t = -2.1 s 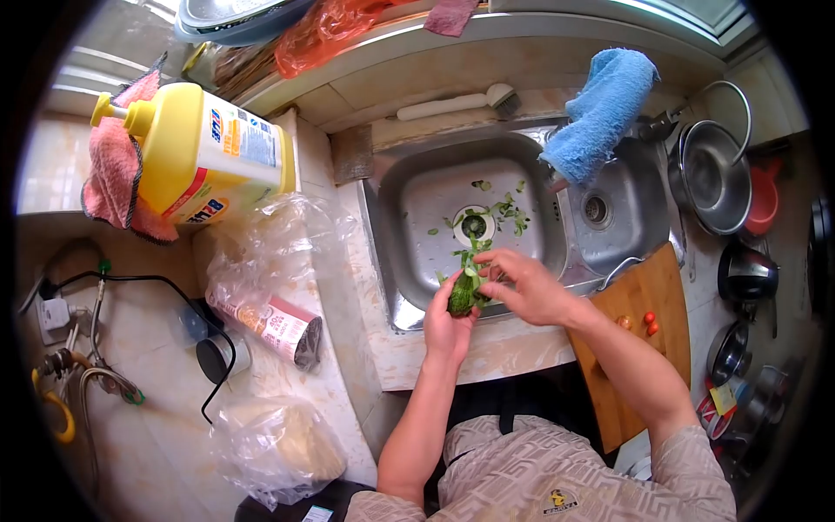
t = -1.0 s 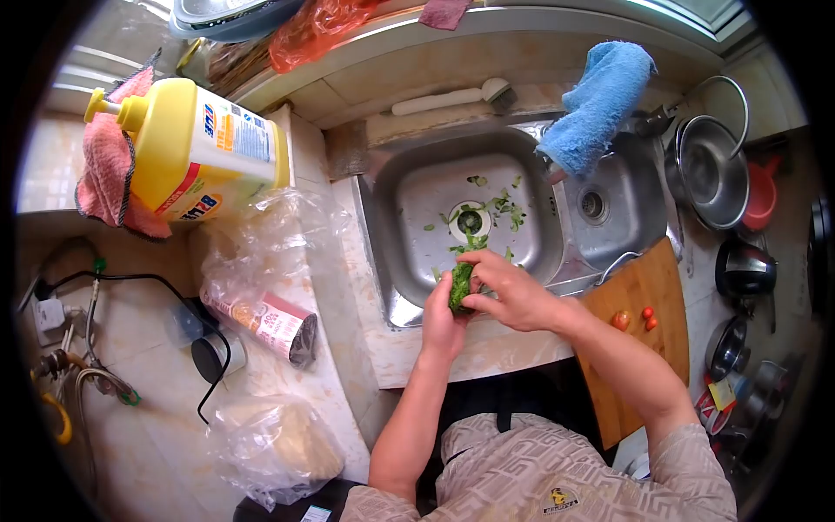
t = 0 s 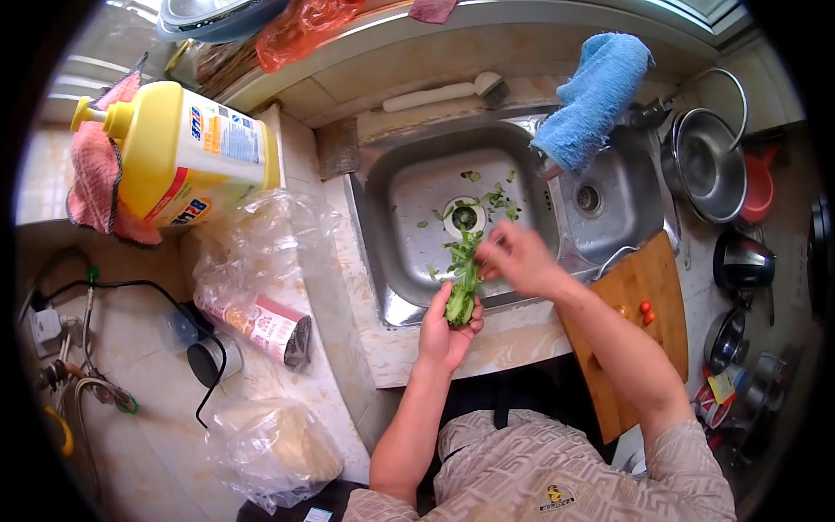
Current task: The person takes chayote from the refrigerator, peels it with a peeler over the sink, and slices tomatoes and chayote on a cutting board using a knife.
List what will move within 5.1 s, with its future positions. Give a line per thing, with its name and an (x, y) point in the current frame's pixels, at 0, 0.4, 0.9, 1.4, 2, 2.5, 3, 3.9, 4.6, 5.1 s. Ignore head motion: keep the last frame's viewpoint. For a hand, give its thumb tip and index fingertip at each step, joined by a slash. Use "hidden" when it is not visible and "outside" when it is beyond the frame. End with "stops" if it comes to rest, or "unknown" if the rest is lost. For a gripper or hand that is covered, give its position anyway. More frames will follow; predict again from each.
large green chayote: (459, 303) (455, 299) (457, 298) (427, 283) (483, 307) (466, 297) (459, 284) (461, 292) (455, 289) (448, 296)
small metal peeler: (487, 266) (482, 262) (476, 256) (502, 240) (499, 256) (525, 245) (495, 279) (499, 265) (491, 263) (484, 272)
left hand: (444, 283)/(466, 284) (434, 277)/(452, 267) (431, 286)/(453, 272) (399, 273)/(423, 257) (477, 271)/(480, 278) (458, 266)/(446, 257) (425, 270)/(462, 267) (472, 301)/(464, 270) (456, 309)/(456, 264) (441, 278)/(455, 281)
right hand: (481, 248)/(487, 246) (456, 294)/(464, 280) (467, 268)/(479, 263) (488, 243)/(501, 244) (489, 263)/(501, 261) (516, 241)/(519, 250) (483, 285)/(485, 291) (487, 272)/(495, 277) (483, 257)/(483, 264) (477, 271)/(479, 277)

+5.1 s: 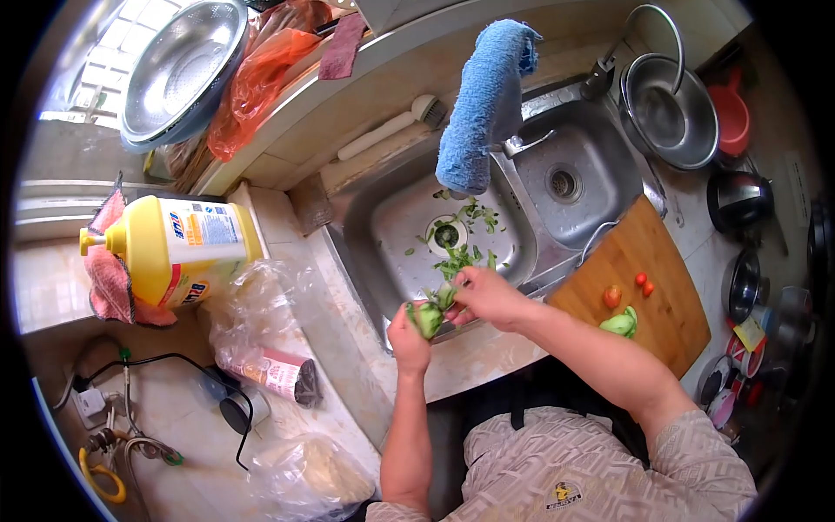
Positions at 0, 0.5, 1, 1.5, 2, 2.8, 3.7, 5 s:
small metal peeler: (453, 290) (449, 293) (441, 295) (458, 283) (460, 288) (456, 272) (451, 271) (473, 251)
left hand: (413, 304)/(430, 303) (414, 302)/(441, 314) (397, 294)/(440, 306) (386, 291)/(424, 301) (399, 284)/(444, 294) (397, 285)/(432, 288) (403, 281)/(435, 298) (436, 275)/(427, 280)
right hand: (445, 290)/(450, 295) (436, 290)/(449, 295) (432, 291)/(441, 296) (444, 289)/(451, 285) (444, 292)/(457, 292) (440, 279)/(447, 280) (436, 279)/(449, 280) (470, 260)/(483, 258)

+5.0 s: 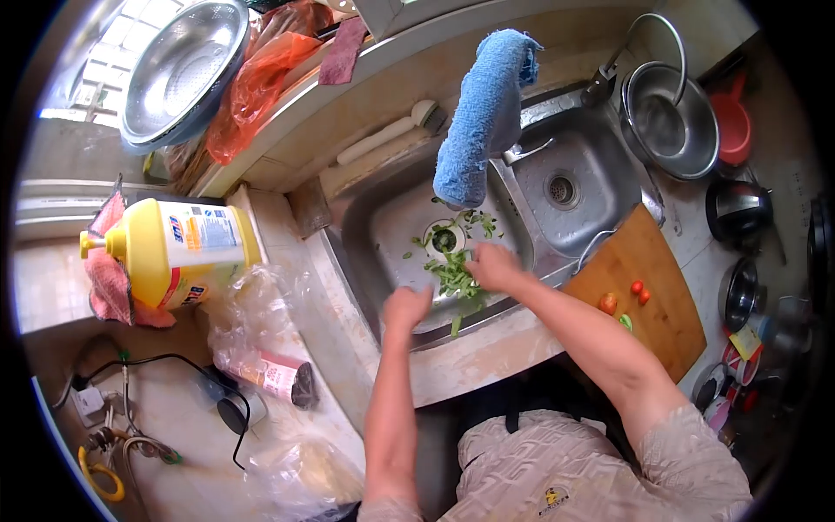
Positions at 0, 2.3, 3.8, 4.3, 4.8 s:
large green chayote: hidden hidden (500, 221) (470, 218) (444, 219)
small metal peeler: (470, 258) hidden (665, 285) stops
left hand: (433, 281)/(424, 285) (435, 255)/(440, 254) (473, 218)/(506, 211) (441, 208)/(457, 193) (431, 209)/(448, 203)
right hand: (467, 266)/(480, 264) (547, 214)/(549, 212) (543, 224)/(519, 209) (534, 186)/(529, 158) (445, 214)/(446, 216)

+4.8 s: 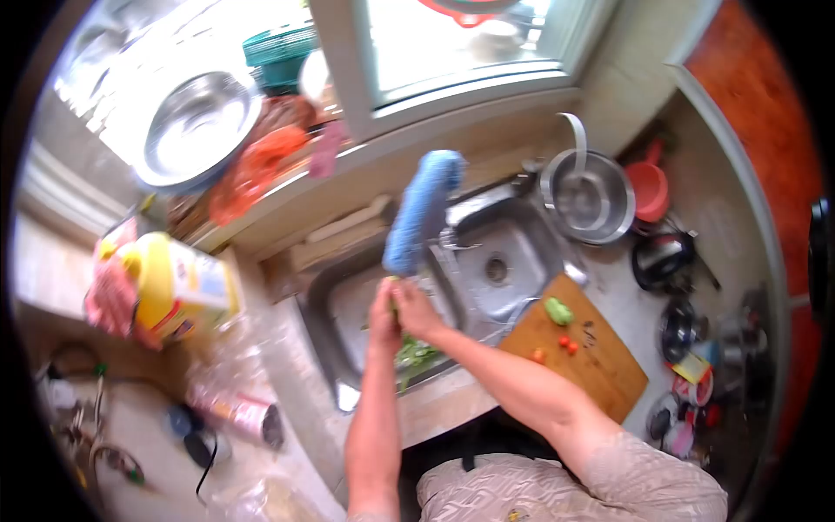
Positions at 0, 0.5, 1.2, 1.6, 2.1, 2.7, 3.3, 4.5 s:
large green chayote: (394, 295) (417, 278) (553, 332) (538, 337) stops
small metal peeler: (588, 334) (591, 332) (595, 328) (408, 293) (404, 280) (383, 346) (322, 444) (293, 466)
left hand: (384, 282)/(397, 278) (407, 262)/(421, 265) (565, 341)/(555, 319) (548, 342)/(538, 324) (449, 336)/(440, 329) (325, 435)/(298, 435) (427, 399)/(412, 387) (412, 317)/(403, 315)
right hand: (395, 285)/(395, 288) (583, 318)/(593, 316) (592, 313)/(593, 314) (402, 296)/(409, 294) (407, 299)/(414, 299) (385, 349)/(393, 351) (320, 442)/(320, 438) (501, 260)/(502, 253)

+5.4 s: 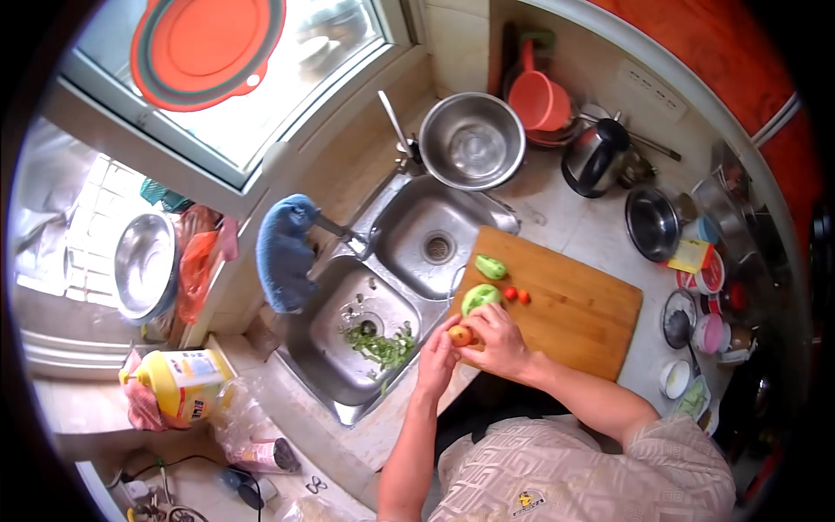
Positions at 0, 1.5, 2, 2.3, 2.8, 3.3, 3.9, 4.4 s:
larger orange-red tomato: (459, 335) (373, 389) (420, 382) (449, 377) (497, 367) (550, 346) (553, 346) (556, 352)
cleaver with dark handle: hidden hidden hidden hidden (696, 341) (620, 370) (601, 374) (590, 359)
left hand: (446, 332)/(457, 318) (376, 380)/(380, 377) unknown
right hand: (460, 347)/(465, 324) (700, 311)/(699, 309) unknown

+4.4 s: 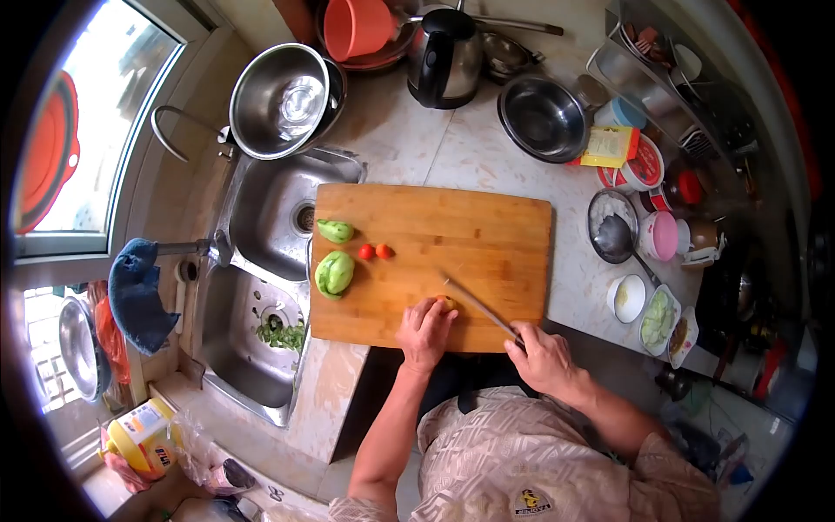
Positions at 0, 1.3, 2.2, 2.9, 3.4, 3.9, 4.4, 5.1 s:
larger orange-red tomato: (446, 305) (452, 285) (438, 307) stops
cleaver with dark handle: (485, 311) (502, 257) (490, 262) stops
steel wok lid with black knob: (744, 288) (744, 288) (744, 288) (744, 288) (747, 290) (764, 304) (748, 294) (751, 292)
left hand: (452, 315)/(443, 305) (457, 298)/(445, 280) (430, 366)/(413, 361) (508, 377)/(502, 367) (556, 390)/(546, 382) (532, 397)/(526, 395) (517, 396)/(511, 393) (532, 399)/(522, 394)
right hand: (511, 345)/(518, 328) (522, 306)/(528, 282) (558, 330)/(555, 307) (744, 365)/(743, 366) (766, 307)/(769, 303) (783, 310)/(783, 306) (763, 307)/(768, 300) (760, 303)/(769, 295)

